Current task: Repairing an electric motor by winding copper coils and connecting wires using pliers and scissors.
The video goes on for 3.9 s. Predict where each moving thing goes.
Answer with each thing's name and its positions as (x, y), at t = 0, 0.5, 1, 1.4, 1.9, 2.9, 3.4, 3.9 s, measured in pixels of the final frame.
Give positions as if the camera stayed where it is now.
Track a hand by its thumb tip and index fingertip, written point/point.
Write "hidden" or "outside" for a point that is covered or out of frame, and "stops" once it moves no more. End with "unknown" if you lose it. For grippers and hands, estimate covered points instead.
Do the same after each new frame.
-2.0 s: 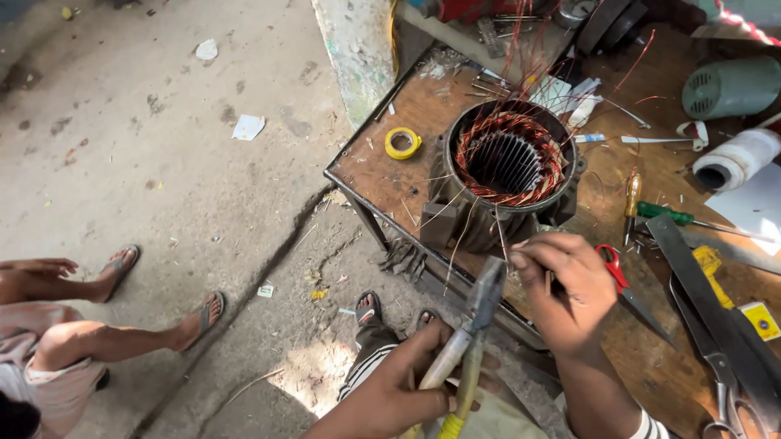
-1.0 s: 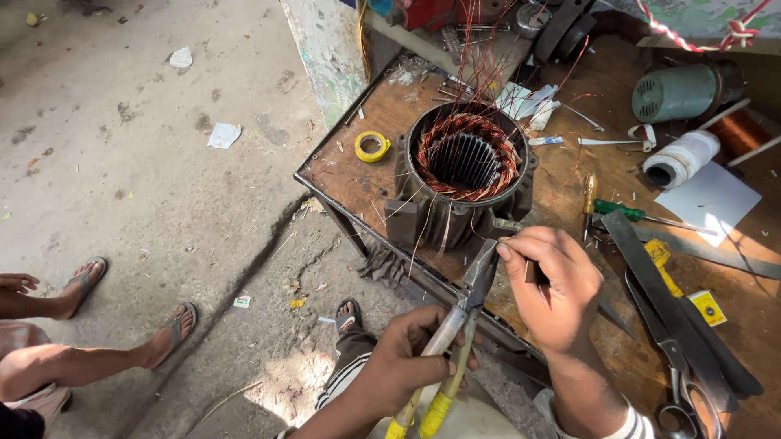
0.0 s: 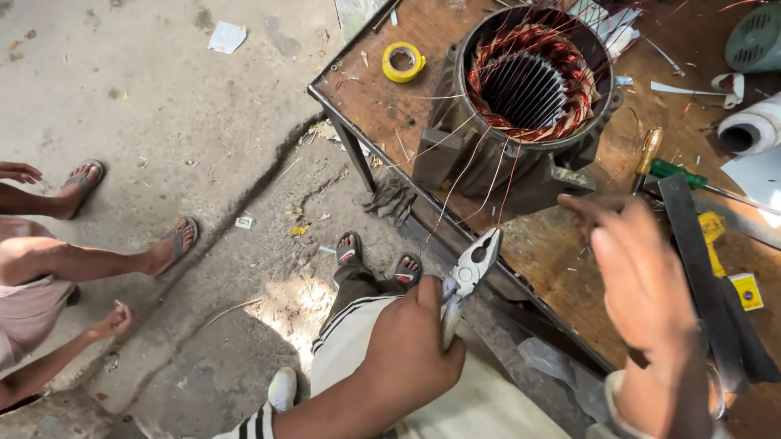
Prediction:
yellow-handled pliers: (454, 293) (454, 292) (456, 299) (458, 314) (446, 299) (276, 156) (541, 71) (523, 139)
small flat scraper blade: (581, 207) hidden hidden hidden hidden (632, 142) (570, 108) (518, 80)
copper lead wire: (508, 187) (512, 188) (514, 195) (517, 201) (512, 185) (511, 148) stops
left hand: (453, 342)/(435, 304) (452, 342)/(433, 304) (453, 348)/(433, 308) (439, 377)/(456, 335) (409, 354)/(443, 335) (375, 237)/(405, 190) (514, 106)/(515, 83) (460, 179)/(496, 165)
right hand: (602, 238)/(576, 205) (533, 203)/(533, 194) (562, 188)/(565, 183) (539, 232)/(531, 213) (543, 197)/(544, 184) (665, 174)/(654, 140) (625, 90)/(639, 94) (548, 105)/(548, 72)

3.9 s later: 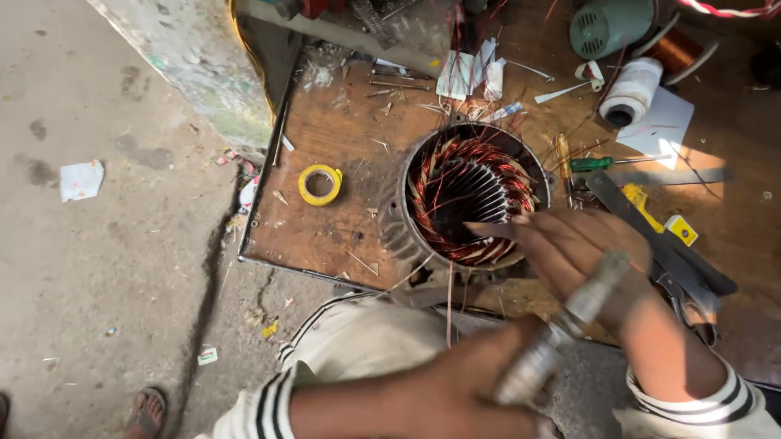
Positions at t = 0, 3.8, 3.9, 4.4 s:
yellow-handled pliers: (555, 335) outside outside outside
small flat scraper blade: (491, 229) (580, 377) (578, 368) (568, 321)
copper lead wire: (450, 302) (548, 314) (545, 316) (506, 305)
left hand: (537, 425)/(542, 366) outside outside outside
right hand: (529, 244)/(520, 224) (608, 363)/(588, 358) (597, 348)/(583, 339) (620, 354)/(598, 334)

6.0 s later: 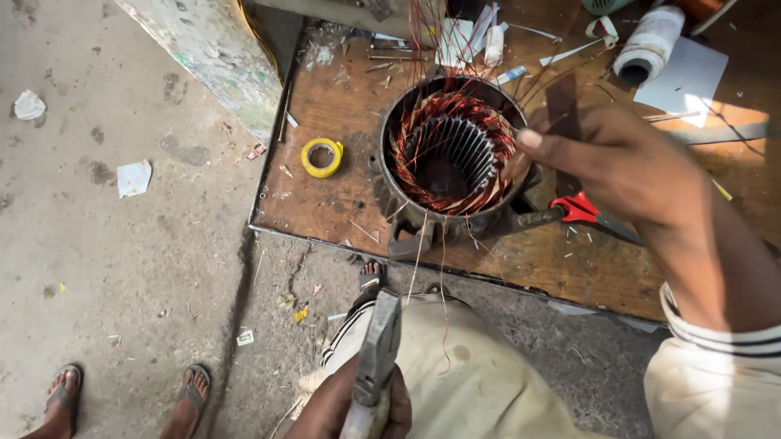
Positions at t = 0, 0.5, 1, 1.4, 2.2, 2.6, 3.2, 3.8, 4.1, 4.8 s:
yellow-handled pliers: (371, 388) (366, 284) (379, 300) (371, 305) (380, 332) (382, 330) (446, 385) (473, 402) (475, 398) (468, 404)
small flat scraper blade: (564, 116) (529, 152) (495, 189) (467, 218) (450, 239) (442, 242) (624, 248) hidden hidden hidden
long copper lead wire: (442, 287) (442, 287) (442, 287) (442, 287) (442, 287) (442, 287) (480, 242) (487, 259) (494, 258) (495, 262)
left hand: (378, 393)/(403, 385) (383, 333)/(387, 268) (359, 342)/(362, 316) (349, 348)/(370, 323) (351, 393)/(364, 334) (365, 396)/(380, 334) outside/(468, 418) outside/(491, 434) outside outside
right hand: (531, 143)/(541, 175) (480, 179)/(486, 180) (460, 222)/(452, 208) (439, 244)/(431, 234) (444, 261)/(441, 247) (453, 261)/(443, 253) (630, 197)/(615, 189) (508, 302)/(495, 282) (506, 295)/(495, 283) (507, 291)/(500, 280)

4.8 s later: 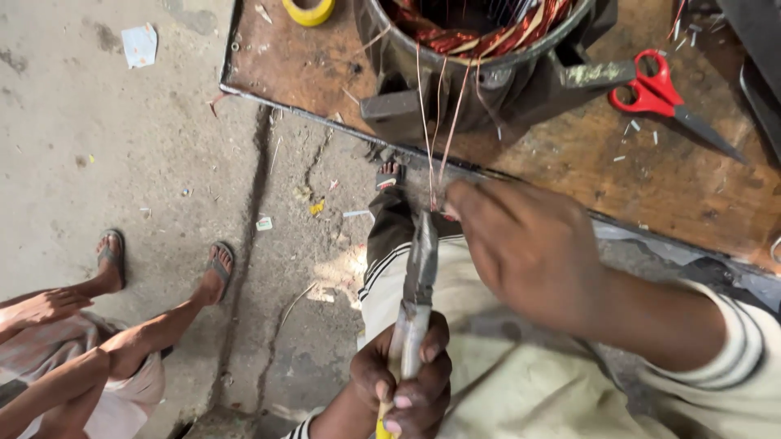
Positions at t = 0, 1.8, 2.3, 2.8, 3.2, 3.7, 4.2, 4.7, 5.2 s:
yellow-handled pliers: (414, 311) (403, 320) (329, 327) (424, 276) (439, 279) (440, 279) (438, 306) (465, 307) (469, 302)
small flat scraper blade: hidden hidden (632, 16) (550, 202) (542, 219) (544, 234) (546, 256) (558, 123) hidden
long copper lead wire: (451, 132) (429, 147) (431, 189) stops
thin copper lead wire: hidden hidden hidden (525, 97) (508, 122) (504, 132) (517, 136) (512, 174) (511, 164)
left hand: (378, 394)/(423, 354) (398, 346)/(392, 300) (363, 345)/(351, 317) (433, 306)/(446, 283) (456, 313)/(451, 301) (461, 315)/(460, 301) (455, 358)/(469, 308) (476, 340)/(451, 275) (478, 342)/(455, 285)

